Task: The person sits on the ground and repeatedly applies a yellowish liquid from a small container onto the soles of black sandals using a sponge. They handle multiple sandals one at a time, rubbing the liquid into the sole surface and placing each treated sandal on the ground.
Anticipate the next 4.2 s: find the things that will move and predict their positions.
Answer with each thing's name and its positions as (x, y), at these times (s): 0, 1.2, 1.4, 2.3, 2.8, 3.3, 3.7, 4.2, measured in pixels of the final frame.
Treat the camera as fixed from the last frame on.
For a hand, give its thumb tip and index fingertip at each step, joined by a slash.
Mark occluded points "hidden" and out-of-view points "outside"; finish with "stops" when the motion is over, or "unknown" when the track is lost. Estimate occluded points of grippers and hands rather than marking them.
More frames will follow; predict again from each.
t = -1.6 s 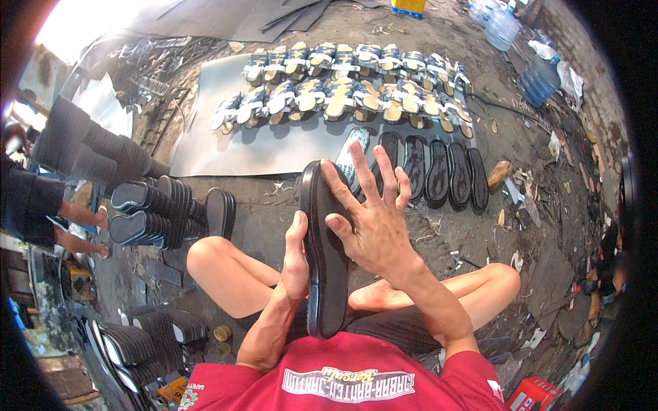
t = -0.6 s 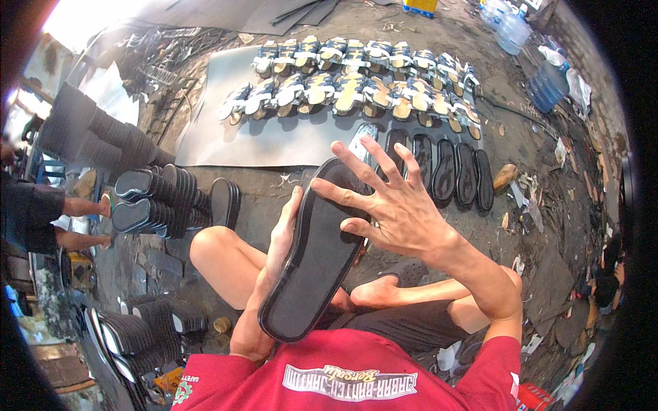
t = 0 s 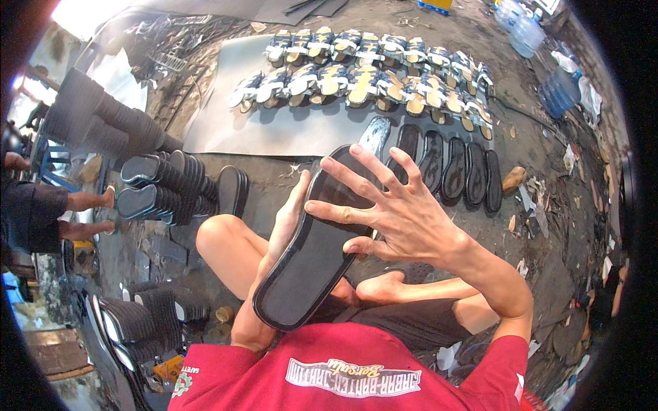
black sandal sole: (317, 238) (296, 215) (278, 209) (335, 195) (337, 205) (338, 205) (336, 204) (345, 214)
left hand: (300, 177)/(346, 169) (264, 197)/(305, 187) (254, 200)/(287, 187) (308, 188)/(340, 178) (318, 190)/(344, 179) (316, 188)/(342, 178) (311, 188)/(336, 176) (317, 206)/(338, 188)
right hand: (340, 253)/(314, 210) (352, 239)/(363, 227) (369, 229)/(371, 227) (349, 261)/(342, 210) (347, 234)/(339, 189) (343, 246)/(331, 204) (333, 263)/(319, 219) (330, 283)/(307, 246)

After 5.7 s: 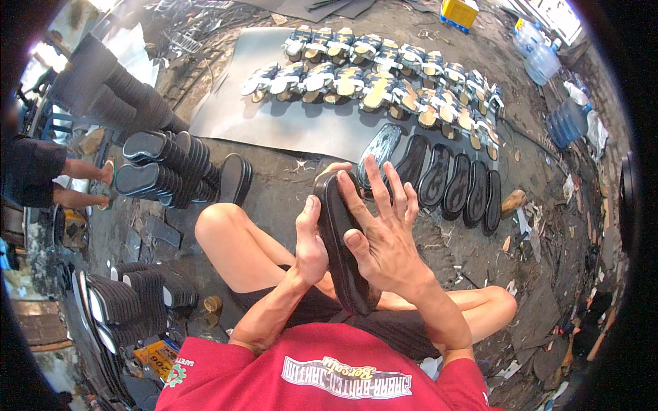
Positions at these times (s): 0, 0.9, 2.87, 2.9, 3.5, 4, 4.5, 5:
black sandal sole: (345, 245) (321, 261) (348, 216) (348, 218) (343, 220) (337, 226) (340, 233) (330, 227)
left hand: (310, 196)/(345, 168) (315, 168)/(358, 172) (307, 190)/(349, 187) (308, 192)/(350, 190) (315, 193)/(348, 189) (316, 190)/(353, 184) (320, 203)/(342, 190) (321, 184)/(355, 186)
right hand: (338, 237)/(338, 180) (345, 245)/(332, 194) (342, 275)/(339, 227) (351, 259)/(349, 212) (341, 243)/(338, 197) (335, 259)/(326, 215) (328, 289)/(307, 255) (353, 274)/(335, 232)

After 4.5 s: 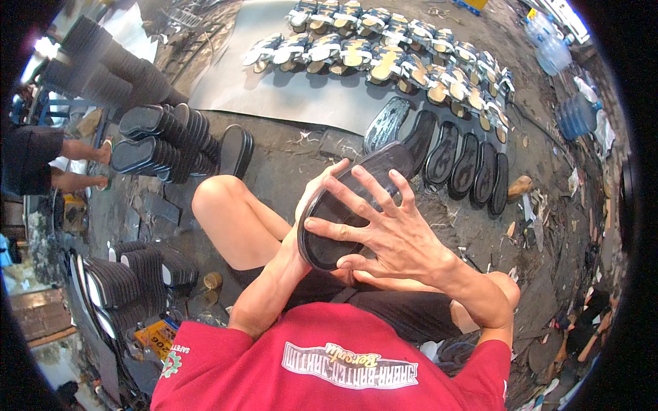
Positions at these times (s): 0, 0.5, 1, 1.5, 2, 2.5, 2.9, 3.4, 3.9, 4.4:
black sandal sole: (353, 206) (343, 198) (353, 182) (338, 118) (367, 114) stops
black sandal sole: (233, 151) (233, 151) (233, 151) (233, 151) (233, 151) (233, 151) (229, 148) (191, 82) (405, 189) (422, 173)
left hand: (327, 174)/(350, 162) (328, 154)/(365, 157) (320, 157)/(362, 160) (315, 112)/(335, 111) (337, 102)/(339, 102) (241, 166)/(223, 140) (233, 173)/(203, 157) (189, 87)/(195, 66) (314, 158)/(372, 148) (352, 206)/(375, 177)
right hand: (334, 266)/(313, 229) (362, 252)/(343, 205) (361, 218)/(357, 179) (483, 198)/(468, 169) (439, 218)/(434, 208) (366, 226)/(379, 213) (354, 217)/(365, 209) (412, 190)/(388, 193) (428, 165)/(400, 115) (374, 218)/(396, 141)

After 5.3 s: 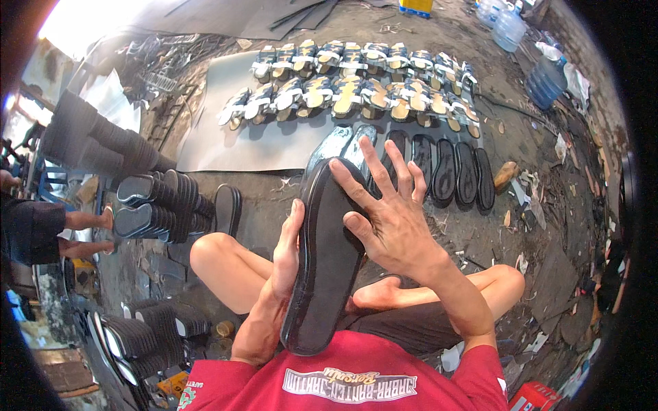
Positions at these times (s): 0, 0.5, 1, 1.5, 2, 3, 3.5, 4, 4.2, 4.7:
black sandal sole: (325, 257) (313, 258) (302, 259) (266, 218) (277, 226) (288, 221) (296, 217) (296, 224) stops
small container of yellowish liquid: (356, 243) (356, 243) (356, 243) (356, 243) (357, 237) (350, 212) stops
left hand: (293, 198)/(340, 190) (295, 194)/(340, 187) (291, 197)/(333, 186) (236, 179)/(294, 167) (239, 205)/(286, 193) (268, 213)/(303, 203) (289, 204)/(315, 191) (296, 202)/(321, 189) stops
right hand: (342, 219)/(333, 170) (340, 227)/(326, 183) (329, 261)/(309, 218) (355, 233)/(355, 189) (356, 255)/(354, 216) (382, 206)/(377, 205) (322, 256)/(316, 219) (335, 230)/(325, 191) (334, 235)/(323, 197) unknown

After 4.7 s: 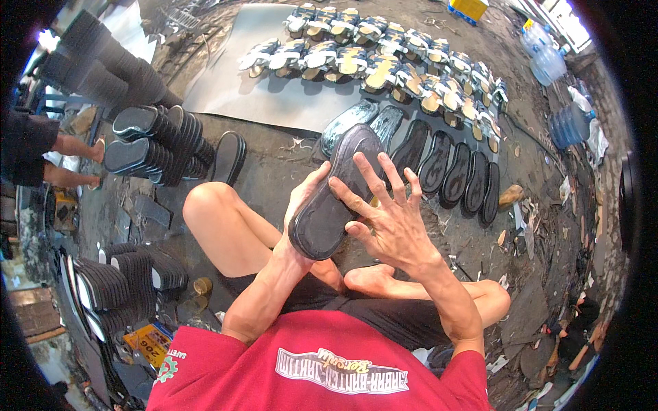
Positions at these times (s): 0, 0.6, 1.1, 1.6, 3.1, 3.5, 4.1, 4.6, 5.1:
black sandal sole: (335, 193) (337, 195) (343, 204) (349, 214) (346, 235) (337, 240) (321, 245) (317, 209) (296, 185)
left hand: (321, 167)/(349, 162) (317, 167)/(350, 163) (325, 181)/(349, 168) (339, 188)/(360, 184) (322, 165)/(353, 142) (323, 155)/(364, 152) (320, 154)/(359, 156) (288, 127)/(334, 130) (262, 168)/(299, 159)

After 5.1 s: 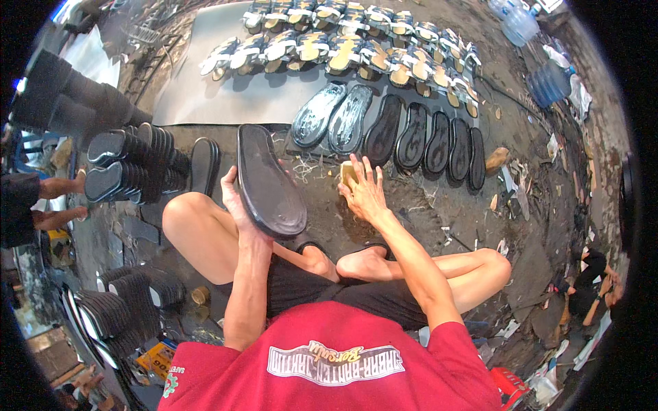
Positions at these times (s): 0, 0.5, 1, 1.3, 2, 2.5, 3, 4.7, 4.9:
black sandal sole: (269, 182) (288, 185) (300, 193) (306, 198) (305, 201) (305, 203) (315, 210) (285, 189) (303, 187)
left hand: (232, 170)/(268, 155) (257, 168)/(300, 160) (272, 173)/(309, 162) (279, 171)/(319, 163) (276, 171)/(310, 163) (278, 169)/(311, 159) (291, 185)/(305, 163) (257, 172)/(304, 155) (266, 170)/(307, 156)
right hand: (343, 185)/(348, 175) (395, 154)/(348, 167) (320, 216)/(312, 174) (325, 187)/(317, 147) (310, 219)/(296, 180) (302, 243)/(282, 202) (302, 267)/(268, 244) (391, 158)/(354, 160) (333, 192)/(318, 170)

